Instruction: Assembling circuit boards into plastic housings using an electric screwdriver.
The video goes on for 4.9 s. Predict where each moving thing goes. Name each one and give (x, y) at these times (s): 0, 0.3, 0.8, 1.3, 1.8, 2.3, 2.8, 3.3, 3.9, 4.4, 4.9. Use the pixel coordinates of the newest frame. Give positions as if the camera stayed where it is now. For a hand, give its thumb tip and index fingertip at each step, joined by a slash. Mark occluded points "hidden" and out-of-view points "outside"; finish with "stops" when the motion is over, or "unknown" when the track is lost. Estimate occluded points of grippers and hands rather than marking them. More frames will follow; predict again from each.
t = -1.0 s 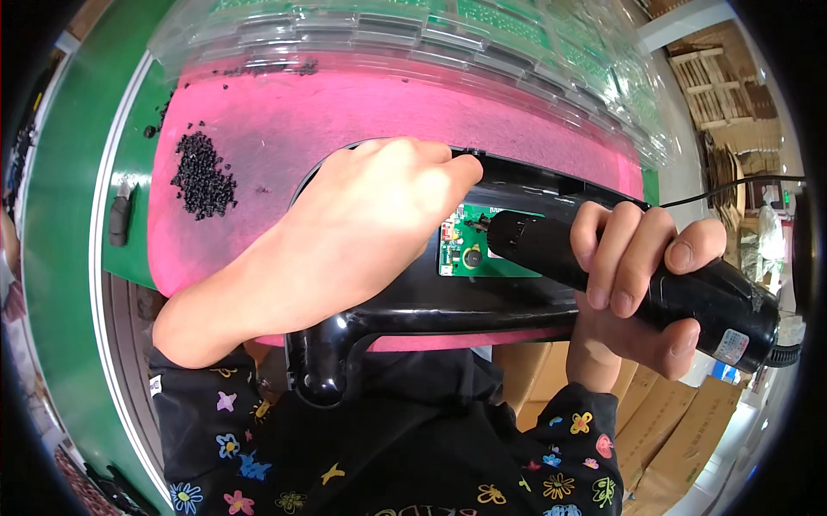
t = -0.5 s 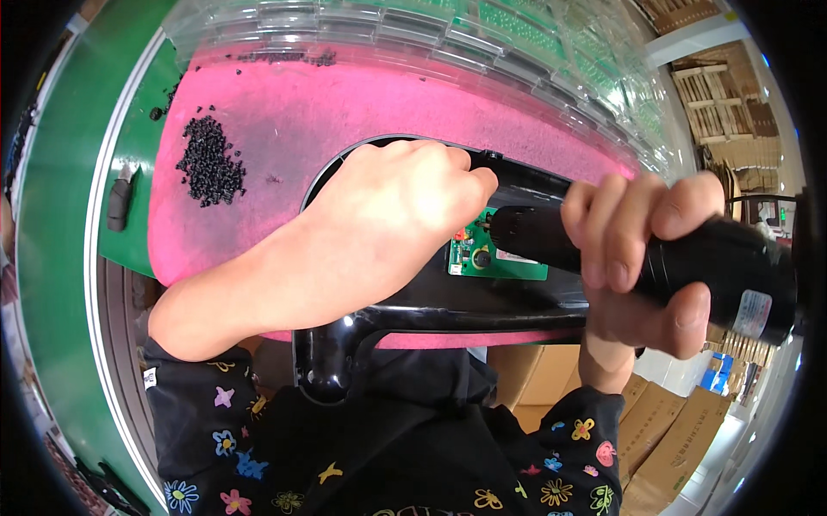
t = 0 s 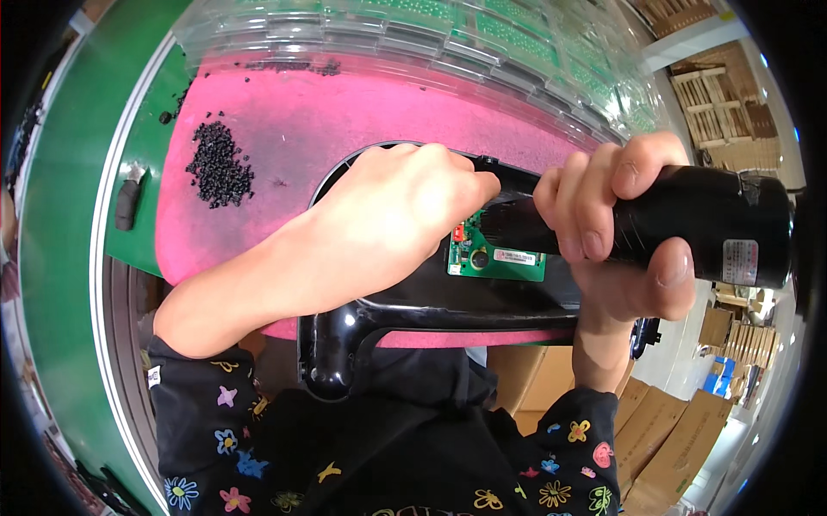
black electric screwdriver: (627, 224) (631, 194) (643, 257) (646, 268) (633, 274) (621, 310) (648, 313) (658, 312) (644, 316) (655, 310) (660, 283)
left hand: (447, 214)/(467, 193) (454, 198)/(464, 179) (490, 246)/(521, 213) (487, 230)/(487, 220) (492, 170)/(487, 161) (483, 202)/(472, 181) (487, 254)/(488, 236) (480, 250)/(497, 228) (479, 253)/(494, 238) (477, 286)/(529, 196) (471, 200)/(502, 155)
right hand: (696, 252)/(626, 151) (681, 235)/(611, 141) (768, 308)/(750, 247) (737, 347)/(725, 258) (695, 371)/(665, 251) (620, 447)/(607, 289) (725, 430)/(743, 340) (731, 394)/(735, 316) (718, 408)/(730, 343) (726, 393)/(731, 306) (715, 342)/(685, 253)

